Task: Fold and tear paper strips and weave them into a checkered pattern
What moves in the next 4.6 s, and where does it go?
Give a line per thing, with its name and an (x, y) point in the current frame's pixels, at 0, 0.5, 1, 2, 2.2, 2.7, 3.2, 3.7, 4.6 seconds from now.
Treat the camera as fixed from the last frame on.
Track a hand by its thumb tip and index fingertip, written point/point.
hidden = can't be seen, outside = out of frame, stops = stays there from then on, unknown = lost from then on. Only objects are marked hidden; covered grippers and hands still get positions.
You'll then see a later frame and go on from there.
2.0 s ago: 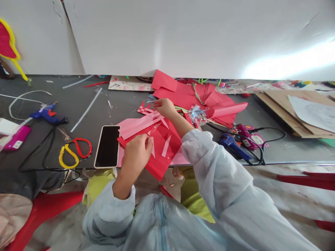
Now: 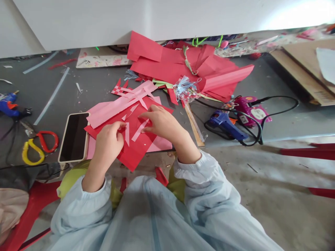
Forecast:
pink paper strip: (139, 130) (132, 134) (137, 137) (144, 123) (164, 113) (171, 117) (180, 122) stops
short pointed pink paper strip: (127, 134) (128, 136) (133, 138) hidden hidden hidden (176, 115) stops
red paper strip: hidden hidden hidden hidden hidden (125, 139) (116, 136) (123, 135) (120, 139)
left hand: (117, 134)/(126, 125) (117, 135)/(124, 130) (112, 131)/(118, 128) (101, 130)/(107, 128) (101, 131)/(108, 129) (124, 149)/(123, 135) (102, 136)/(115, 129) (106, 135)/(117, 129) (109, 134)/(118, 129)
right hand: (142, 131)/(139, 118) (133, 135)/(125, 123) (143, 131)/(139, 132) (149, 124)/(149, 125) (165, 115)/(166, 117) (165, 114)/(164, 112) (118, 143)/(122, 139) (131, 133)/(132, 134) (128, 141)/(127, 144)

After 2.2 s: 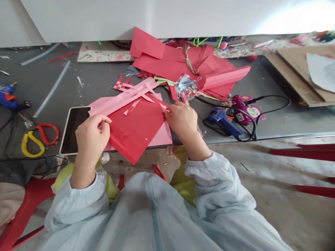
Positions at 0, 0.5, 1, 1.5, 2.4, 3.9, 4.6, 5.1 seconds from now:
creased red paper sheet: (132, 130) (132, 130) (132, 130) (132, 130) (132, 130) (135, 129) (139, 124) (149, 122)
pink paper strip: (165, 109) (173, 112) (181, 117) stops
red paper strip: hidden (127, 134) (117, 130) (124, 129) (122, 133) (187, 111) (190, 109) (190, 109)
left hand: (103, 124)/(110, 123) (125, 143)/(125, 129) (104, 129)/(117, 123) (108, 128)/(119, 124) (111, 128)/(119, 123) (113, 144)/(119, 141) (139, 145)/(140, 138) (135, 143)/(136, 139)
right hand: (166, 111)/(167, 113) (166, 110)/(165, 108) (119, 137)/(123, 133) (132, 127)/(133, 129) (129, 135)/(128, 139) (191, 106)/(190, 103) (153, 143)/(151, 141) (172, 136)/(168, 136)

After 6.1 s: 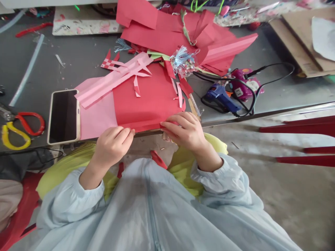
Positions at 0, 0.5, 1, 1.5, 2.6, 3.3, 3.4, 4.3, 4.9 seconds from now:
left hand: (131, 132)/(131, 136) (130, 133)/(124, 146) (132, 131)/(133, 131) (132, 128)/(134, 129) (139, 145)/(138, 131) (140, 141)/(135, 128) (139, 141)/(134, 128) (137, 140)/(135, 127) (139, 143)/(142, 125)
right hand: (163, 127)/(162, 125) (161, 127)/(160, 125) (161, 126)/(159, 126) (162, 121)/(161, 124) (141, 123)/(146, 126) (141, 122)/(147, 126) (141, 122)/(147, 126) (143, 123)/(150, 126) (163, 119)/(166, 124)

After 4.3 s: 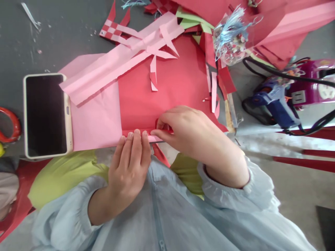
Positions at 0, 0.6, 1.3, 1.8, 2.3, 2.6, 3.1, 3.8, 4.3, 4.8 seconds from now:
left hand: (147, 149)/(147, 135) (148, 151)/(157, 135) (152, 152)/(153, 133) (162, 150)/(158, 131) (178, 148)/(183, 134) (180, 143)/(185, 132) (169, 140)/(198, 131) (178, 143)/(188, 129) (165, 150)/(177, 137) (140, 149)/(147, 135)
right hand: (156, 129)/(166, 134) (189, 129)/(190, 135) (189, 126)/(196, 134) (189, 125)/(198, 133) (189, 124)/(197, 131) (206, 125)/(215, 132) (204, 123)/(216, 128) (207, 126)/(218, 127) (181, 124)/(189, 124) (181, 127)/(198, 127)

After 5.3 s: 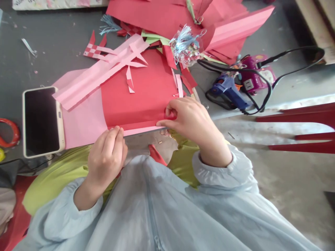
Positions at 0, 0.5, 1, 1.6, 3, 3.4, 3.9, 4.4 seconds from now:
creased red paper sheet: (139, 94) (143, 92) (142, 94) (135, 117) outside (140, 234) (126, 178) (131, 160)
left hand: (122, 141)/(127, 129) (120, 139)/(127, 127) (119, 133)/(118, 132) (116, 157)/(120, 157) unknown
right hand: (157, 122)/(169, 119) (180, 117)/(192, 114) (169, 118)/(172, 113) (151, 139)/(151, 135) unknown

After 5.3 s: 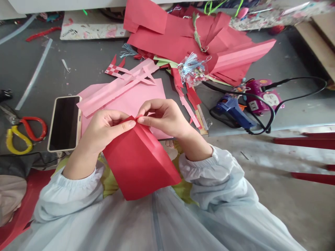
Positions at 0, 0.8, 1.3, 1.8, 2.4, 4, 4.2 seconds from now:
creased red paper sheet: (139, 159) (140, 157) (140, 157) (140, 154) (143, 151) (139, 157) (140, 156)
left hand: (137, 123)/(135, 125) (135, 125)/(133, 125) (135, 125)/(133, 126) (133, 121)/(130, 120) (128, 114)/(122, 114) (125, 111)/(123, 116) (131, 125)/(127, 121)
right hand: (135, 127)/(139, 120) (135, 123)/(138, 120) (136, 125)/(139, 120) (135, 125)/(139, 121) (141, 127)/(145, 124) (146, 134)/(150, 130) (145, 137)/(148, 131)

